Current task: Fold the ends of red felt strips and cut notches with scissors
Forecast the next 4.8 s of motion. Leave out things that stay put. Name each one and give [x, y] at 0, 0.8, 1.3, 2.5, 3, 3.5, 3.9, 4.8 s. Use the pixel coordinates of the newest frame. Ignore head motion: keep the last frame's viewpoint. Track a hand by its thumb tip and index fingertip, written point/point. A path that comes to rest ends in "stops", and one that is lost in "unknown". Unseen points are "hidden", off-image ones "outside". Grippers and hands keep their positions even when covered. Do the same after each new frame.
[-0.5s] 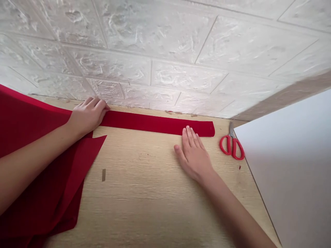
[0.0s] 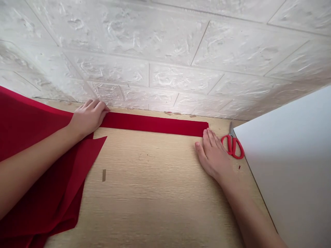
left hand: [106, 109]/[106, 112] [161, 158]/[164, 136] [162, 159]/[163, 134] [124, 128]/[110, 115] [128, 131]/[111, 114] stops
right hand: [197, 141]/[204, 131] [197, 141]/[203, 130] [181, 143]/[187, 124] [190, 136]/[194, 124] [188, 136]/[194, 124] [129, 140]/[141, 116] [140, 136]/[148, 121] [194, 136]/[202, 123]

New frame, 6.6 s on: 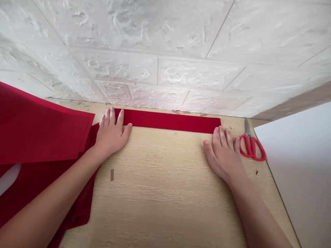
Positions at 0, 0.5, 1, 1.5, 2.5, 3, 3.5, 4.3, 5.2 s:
long red felt strip: [165, 121] [165, 121] [164, 120] [162, 118] [165, 120] [157, 129] [141, 136] [141, 136] [148, 133]
left hand: [130, 122]/[120, 110] [129, 123]/[121, 110] [128, 123]/[120, 110] [130, 122]/[120, 110] [112, 113]/[110, 103] [103, 106]/[95, 105] [126, 117]/[125, 110] [198, 134]/[199, 134] [208, 133]/[209, 136]
right hand: [206, 139]/[216, 129] [119, 145]/[131, 123] [163, 144]/[172, 127] [207, 138]/[214, 127] [222, 124]/[222, 126] [223, 138]/[224, 143] [213, 141]/[215, 146] [207, 137]/[207, 140] [213, 134]/[213, 134]

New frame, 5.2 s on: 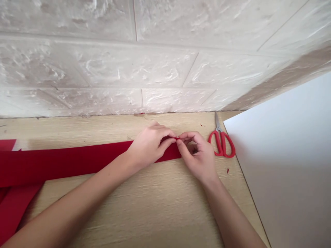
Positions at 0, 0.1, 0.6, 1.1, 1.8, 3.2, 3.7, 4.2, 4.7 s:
left hand: [173, 138]/[175, 142] [173, 138]/[175, 141] [175, 139]/[177, 141] [175, 139]/[176, 141] [165, 139]/[167, 146] [173, 134]/[182, 132] [175, 135]/[182, 136] [175, 136]/[183, 135] [176, 137]/[185, 134]
right hand: [178, 140]/[179, 139] [178, 140]/[177, 139] [179, 140]/[178, 140] [178, 140]/[177, 139] [181, 149]/[178, 149] [183, 144]/[180, 145] [185, 141]/[183, 140] stops

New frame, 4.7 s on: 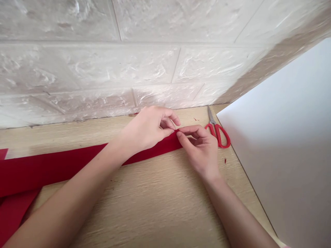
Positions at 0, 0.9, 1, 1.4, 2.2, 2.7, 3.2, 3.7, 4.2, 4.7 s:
long red felt strip: [79, 161] [82, 162] [82, 161] [83, 161] [85, 156] [85, 157] [89, 157] [86, 155] [87, 155] [97, 143]
left hand: [171, 131]/[179, 127] [176, 132]/[181, 128] [177, 133]/[181, 129] [176, 131]/[182, 133] [172, 120]/[175, 124] [171, 123]/[173, 123] [188, 168]/[179, 133] [187, 164]/[175, 131] [186, 163]/[173, 130] [144, 139]/[132, 119]
right hand: [177, 133]/[178, 132] [179, 133]/[186, 130] [180, 133]/[187, 131] [182, 131]/[190, 132] [179, 128]/[179, 141] [178, 132]/[182, 145] [179, 134]/[180, 145] [177, 133]/[180, 145] [176, 133]/[179, 144] [177, 133]/[182, 146]

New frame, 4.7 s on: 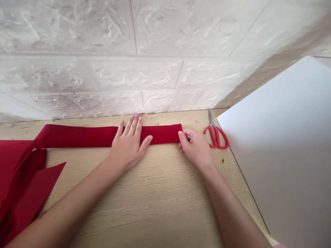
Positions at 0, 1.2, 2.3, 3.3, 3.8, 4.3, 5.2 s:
left hand: [149, 136]/[139, 118] [174, 125]/[175, 129] [176, 122]/[177, 126] [176, 127]/[180, 132] [175, 129]/[179, 132] [175, 130]/[178, 133] [179, 130]/[181, 136]
right hand: [178, 132]/[182, 143] [183, 132]/[178, 133] stops

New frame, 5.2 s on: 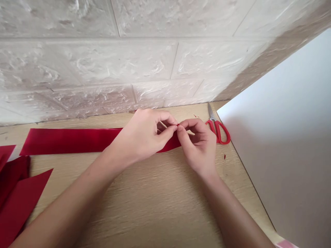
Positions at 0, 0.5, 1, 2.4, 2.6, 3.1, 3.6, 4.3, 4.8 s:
long red felt strip: [100, 140] [100, 137] [99, 134] [102, 138] [103, 138] [113, 136] [101, 142] [96, 142] [101, 141]
left hand: [177, 128]/[179, 134] [170, 112]/[172, 116] [169, 113]/[170, 117] [177, 131]/[177, 139] [178, 129]/[180, 137] [171, 126]/[151, 130] [179, 168]/[173, 135] [161, 148]/[154, 126] [140, 142]/[141, 124]
right hand: [178, 127]/[178, 130] [187, 130]/[185, 127] [184, 129]/[183, 132] [184, 129]/[188, 147] [182, 128]/[189, 146] [198, 117]/[202, 138] [176, 127]/[172, 138] [173, 128]/[174, 139] [175, 130]/[177, 139]

